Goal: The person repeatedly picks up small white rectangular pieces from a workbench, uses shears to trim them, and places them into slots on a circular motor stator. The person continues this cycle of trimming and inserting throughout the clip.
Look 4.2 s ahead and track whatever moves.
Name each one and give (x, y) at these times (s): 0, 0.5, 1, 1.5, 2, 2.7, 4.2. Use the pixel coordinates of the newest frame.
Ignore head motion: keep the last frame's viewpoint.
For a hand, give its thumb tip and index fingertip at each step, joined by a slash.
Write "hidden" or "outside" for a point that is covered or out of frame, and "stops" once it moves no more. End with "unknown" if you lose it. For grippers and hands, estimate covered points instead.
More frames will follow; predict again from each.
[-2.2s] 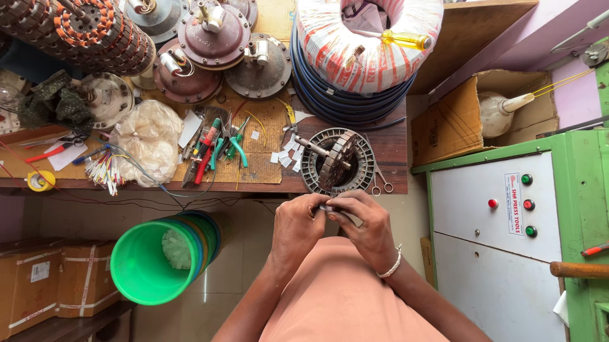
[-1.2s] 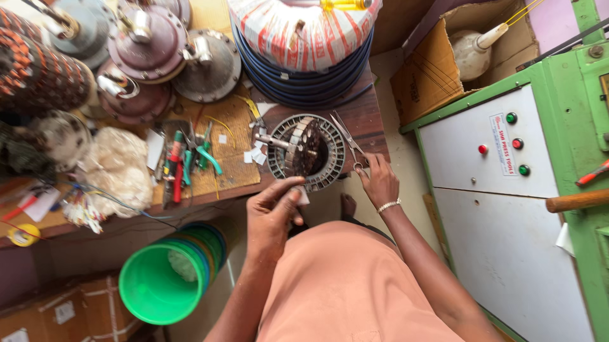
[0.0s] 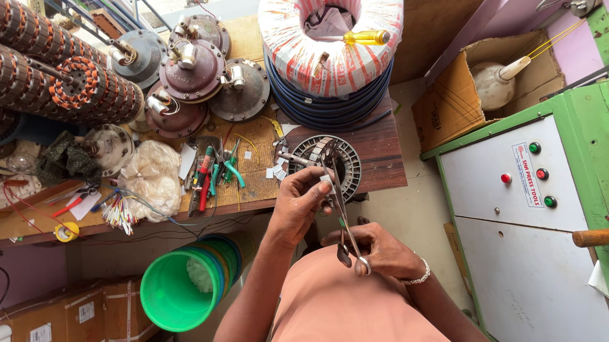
metal shears: (346, 228) (338, 227) (331, 226) (332, 228) (333, 226) (412, 214) (329, 240)
small white insulation piece: (326, 183) (316, 184) (307, 187) (309, 193) (315, 193) (338, 211) (310, 195)
left hand: (326, 184)/(331, 177) (316, 186)/(320, 178) (308, 190)/(312, 186) (306, 194)/(310, 189) (307, 189)/(310, 181) (334, 218)/(320, 171) (310, 196)/(317, 181)
right hand: (357, 276)/(327, 244) (340, 270)/(325, 249) (342, 276)/(333, 259) (345, 275)/(340, 266) (344, 268)/(336, 260) (352, 234)/(360, 203) (345, 288)/(319, 258)

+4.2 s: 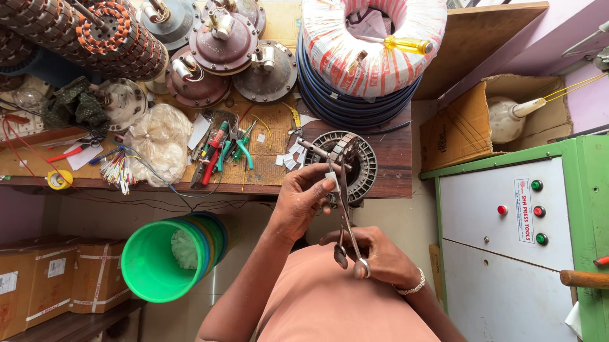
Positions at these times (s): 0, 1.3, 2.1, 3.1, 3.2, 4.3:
metal shears: (346, 226) (331, 219) (387, 191) (382, 178) stops
small white insulation piece: (331, 181) (314, 179) (292, 180) (356, 216) (362, 217) (359, 201)
left hand: (332, 181)/(339, 169) (312, 179)/(319, 178) (289, 178)/(288, 170) (350, 220)/(345, 197) (359, 221)/(358, 211) (357, 204)/(357, 200)
right hand: (354, 273)/(326, 245) (335, 273)/(330, 256) (379, 207)/(398, 200) (372, 219)/(369, 206) (362, 226)/(364, 217) (364, 204)/(367, 201)

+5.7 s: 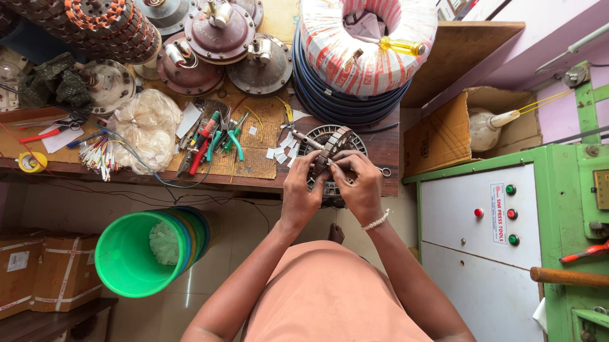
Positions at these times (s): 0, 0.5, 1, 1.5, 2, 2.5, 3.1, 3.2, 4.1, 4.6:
small white insulation piece: hidden hidden hidden hidden hidden (268, 151) (303, 180) (303, 182) (321, 187) (306, 185)
left hand: (326, 173)/(321, 148) (331, 165)/(324, 137) (334, 167)/(329, 142) (267, 152)/(267, 148) (273, 162)/(274, 147) (263, 147)/(255, 129) (294, 174)/(262, 135) (296, 176)/(264, 136) (329, 194)/(324, 184) (315, 188)/(319, 189)
right hand: (334, 165)/(338, 164) (339, 155)/(344, 149) (339, 154)/(342, 149) (383, 171)/(383, 168) (409, 196)/(406, 196) (411, 188)/(402, 191) (303, 188)/(301, 174) (305, 189)/(303, 174) (327, 192)/(331, 188) (377, 183)/(387, 173)

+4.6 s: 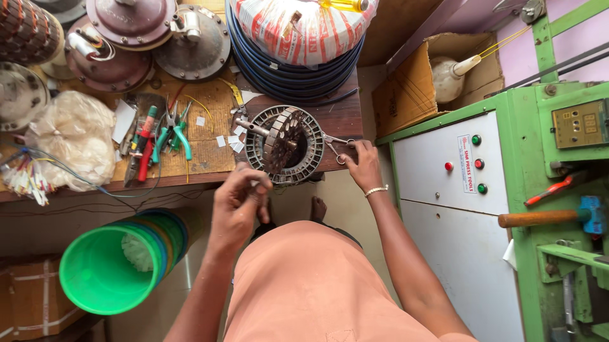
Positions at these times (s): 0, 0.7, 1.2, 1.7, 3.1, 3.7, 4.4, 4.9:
metal shears: (335, 146) (362, 153) (319, 208) (306, 204) (280, 209) (275, 213) (345, 148) (328, 147)
small white insulation piece: (255, 182) (282, 171) (297, 167) (284, 166) (256, 167) (251, 175) (242, 162) (250, 177)
left hand: (266, 183)/(270, 184) (271, 168)/(272, 166) (292, 163)/(289, 156) (283, 164)/(288, 156) (255, 170)/(261, 164) (250, 177)/(258, 172) (239, 160)/(240, 146) (249, 178)/(247, 171)
right hand: (342, 155)/(350, 143) (348, 181)/(344, 164) (338, 256)/(304, 229) (323, 250)/(297, 226) (308, 251)/(296, 237) (304, 254)/(301, 240) (343, 170)/(354, 154) (330, 136)/(333, 125)

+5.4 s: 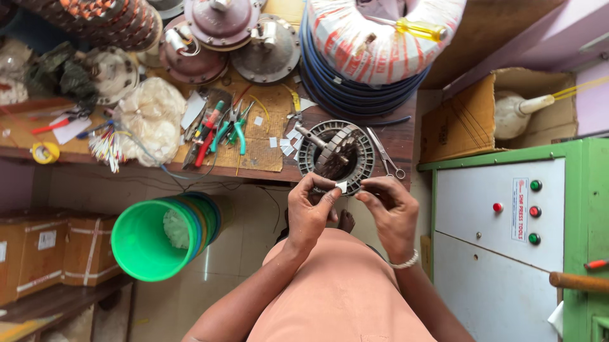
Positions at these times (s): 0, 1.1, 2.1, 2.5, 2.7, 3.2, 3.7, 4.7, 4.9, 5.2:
small white insulation piece: (342, 187) (338, 208) (341, 160) (344, 160) hidden hidden hidden hidden hidden hidden
small white insulation piece: (273, 143) (273, 143) (273, 143) (273, 143) (273, 143) (273, 143) (273, 143) (314, 190) (324, 202) (331, 199)
left hand: (339, 191)/(334, 190) (337, 206)/(328, 209) (335, 172)/(327, 149) (335, 173)/(330, 145) (334, 174)/(331, 146) (307, 159)/(304, 139) (276, 150)/(271, 132) (316, 198)/(312, 188) (318, 204)/(314, 195) (336, 205)/(335, 193)
right hand: (361, 195)/(365, 184) (340, 223)/(343, 207) (345, 156)/(349, 153) (348, 159)/(353, 153) (345, 157)/(349, 152) (361, 158)/(363, 153) (445, 203)/(443, 202) (315, 215)/(306, 205) (327, 205)/(326, 197) (339, 202)/(342, 200)

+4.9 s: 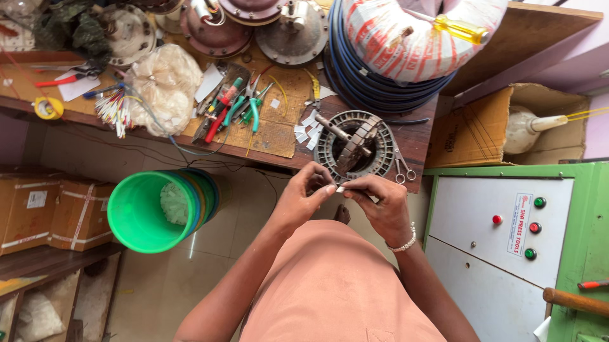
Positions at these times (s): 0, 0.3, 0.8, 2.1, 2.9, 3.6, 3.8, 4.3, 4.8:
metal shears: (400, 162) (400, 162) (403, 161) (376, 205) (359, 203) (345, 204) (342, 203) (340, 202) (401, 171)
small white insulation piece: (340, 189) (345, 187) (340, 179) (348, 166) (333, 164) (322, 168) (322, 168) (322, 161) (316, 174)
left hand: (334, 190)/(331, 181) (354, 193)/(354, 180) (349, 183)/(348, 166) (354, 164)/(362, 157) (337, 161)/(344, 154) (322, 165)/(329, 163) (321, 167)/(328, 165) (317, 158)/(324, 155) (312, 173)/(315, 162)
right hand: (345, 192)/(345, 184) (355, 190)/(358, 189) (404, 179)/(412, 169) (378, 262)/(337, 231) (347, 251)/(329, 231) (344, 257)/(331, 238) (343, 258)/(333, 239) (341, 238)/(338, 234) (397, 192)/(412, 186)

